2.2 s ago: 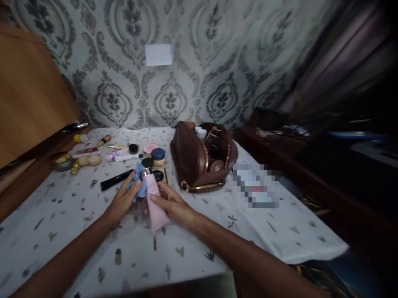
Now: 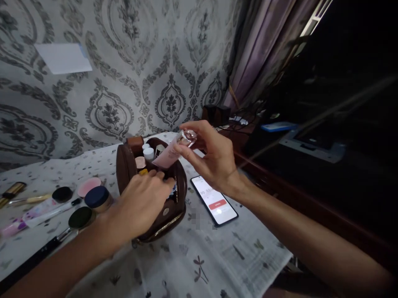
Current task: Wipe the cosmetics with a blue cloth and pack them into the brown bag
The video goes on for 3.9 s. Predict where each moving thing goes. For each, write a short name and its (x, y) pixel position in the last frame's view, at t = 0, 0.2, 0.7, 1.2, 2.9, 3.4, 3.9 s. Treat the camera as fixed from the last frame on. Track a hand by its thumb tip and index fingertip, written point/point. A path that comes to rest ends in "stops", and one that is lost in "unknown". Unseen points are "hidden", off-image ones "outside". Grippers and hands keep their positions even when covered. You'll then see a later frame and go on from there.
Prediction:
pink cosmetic tube: (172, 151) (169, 158) (161, 164) (161, 168) (158, 165) stops
blue cloth: (172, 190) (178, 198) (177, 200) (178, 199) (165, 200) hidden hidden
left hand: (156, 193)/(165, 192) (161, 206)/(173, 197) (167, 209)/(176, 196) (165, 206)/(172, 195) (152, 199)/(162, 198) unknown
right hand: (174, 148)/(176, 132) (165, 156)/(165, 146) (154, 164)/(157, 159) (155, 163)/(157, 159) (171, 194)/(164, 190) (168, 187)/(165, 183) (170, 184)/(165, 181)

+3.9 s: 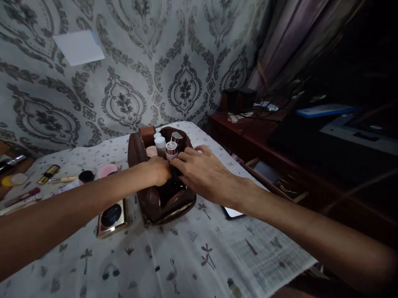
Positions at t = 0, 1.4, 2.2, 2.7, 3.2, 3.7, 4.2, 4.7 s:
blue cloth: hidden (160, 182) (116, 228) (147, 254) (145, 256) (144, 268) (100, 248) (79, 222)
left hand: (164, 177)/(167, 181) (163, 180)/(160, 180) (115, 208)/(119, 220) (139, 239)/(145, 251) (139, 237)/(144, 250) (146, 252)/(145, 250) (98, 234)/(100, 236) (72, 213)/(76, 213)
right hand: (179, 173)/(175, 169) (181, 167)/(172, 164) (176, 179)/(184, 184) (184, 188)/(186, 199) (185, 192)/(172, 191) (150, 230)/(131, 228) (84, 263)/(68, 267) (72, 266)/(56, 276)

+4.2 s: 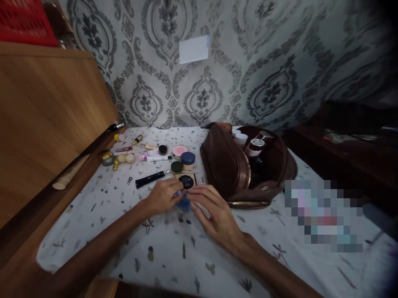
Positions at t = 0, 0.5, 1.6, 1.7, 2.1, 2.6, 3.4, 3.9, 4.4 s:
blue cloth: (183, 201) (162, 178) (136, 161) (136, 161) (136, 163) (138, 167) (157, 175) (168, 181) (168, 176)
left hand: (184, 191)/(181, 194) (161, 170)/(160, 172) (133, 155)/(134, 156) (131, 156)/(132, 157) (132, 154)/(132, 156) (142, 157)/(138, 165) (180, 187)/(178, 191) (168, 176)/(170, 177) (171, 165)/(173, 165)
right hand: (195, 201)/(185, 198) (171, 202)/(162, 202) (169, 211)/(164, 212) (169, 211)/(164, 213) (169, 212)/(166, 216) (171, 212)/(168, 216) (183, 199)/(178, 184) (183, 197)/(177, 186) (178, 203)/(173, 191)

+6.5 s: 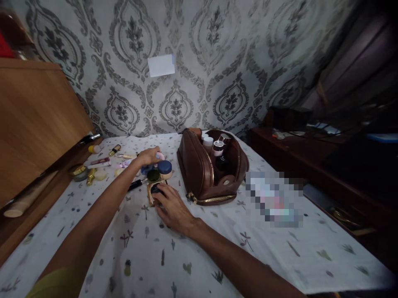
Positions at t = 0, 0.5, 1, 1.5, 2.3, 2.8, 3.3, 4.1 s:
blue cloth: (147, 168) (130, 181) (124, 214) (139, 215) (133, 210) (132, 211) (133, 212) (128, 212)
round jar with pink lid: (159, 156) (138, 169) (144, 204) (145, 206) (146, 209) (144, 214) (143, 218) (140, 217)
left hand: (161, 160)/(160, 155) (137, 165)/(136, 160) (133, 200)/(136, 197) (144, 218)/(147, 201) (146, 225)/(141, 192) (131, 206)/(141, 197) (139, 224)/(143, 201) (130, 223)/(140, 198)
right hand: (158, 207)/(151, 198) (159, 205)/(150, 196) (146, 216)/(142, 196) (143, 224)/(140, 203) (141, 225)/(143, 196) (139, 236)/(140, 201) (137, 238)/(144, 206) (139, 232)/(141, 205)

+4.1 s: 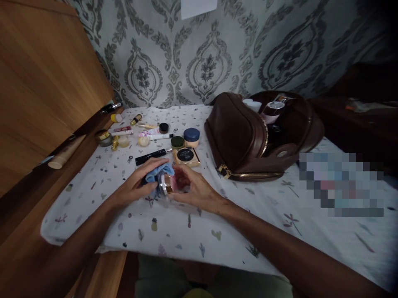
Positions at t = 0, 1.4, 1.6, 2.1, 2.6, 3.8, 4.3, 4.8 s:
blue cloth: (157, 175) (158, 167) (160, 162) (162, 168) (164, 168) (158, 160) (157, 164) (168, 167)
round jar with pink lid: (166, 183) (166, 185) (169, 182) (167, 183) (171, 181) (168, 173) (172, 170) (180, 176)
left hand: (160, 185)/(169, 162) (160, 175)/(159, 157) (157, 174)/(159, 152) (167, 185)/(167, 159) (170, 187)/(170, 162) (158, 166)/(161, 156) (162, 165)/(164, 159) (164, 177)/(175, 163)
right hand: (167, 196)/(168, 171) (166, 189)/(164, 179) (166, 183)/(165, 177) (166, 190)/(166, 173) (166, 195)/(169, 176) (167, 192)/(168, 167) (173, 178)/(171, 167) (169, 184)/(173, 169)

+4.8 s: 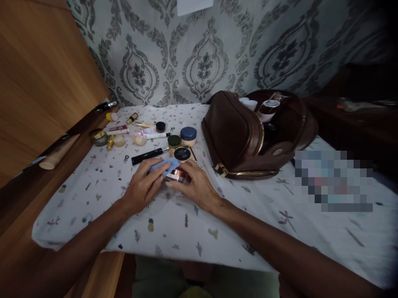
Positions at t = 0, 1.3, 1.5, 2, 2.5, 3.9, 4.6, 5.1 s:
blue cloth: (164, 166) (164, 165) (167, 165) (160, 167) (160, 165) (157, 161) (166, 173) (163, 168)
round jar with pink lid: (177, 175) (177, 172) (177, 176) (166, 170) (169, 173) (174, 172) (179, 163) (175, 169)
left hand: (161, 177)/(172, 162) (162, 178)/(176, 167) (165, 181)/(178, 170) (169, 179)/(167, 157) (161, 170)/(164, 162) (161, 174)/(165, 159) (170, 185)/(171, 167) (168, 185)/(171, 165)
right hand: (166, 183)/(170, 168) (172, 178)/(172, 172) (169, 180)/(171, 170) (172, 178)/(168, 162) (169, 182)/(170, 156) (164, 187)/(170, 161) (172, 171)/(174, 161) (164, 185)/(175, 166)

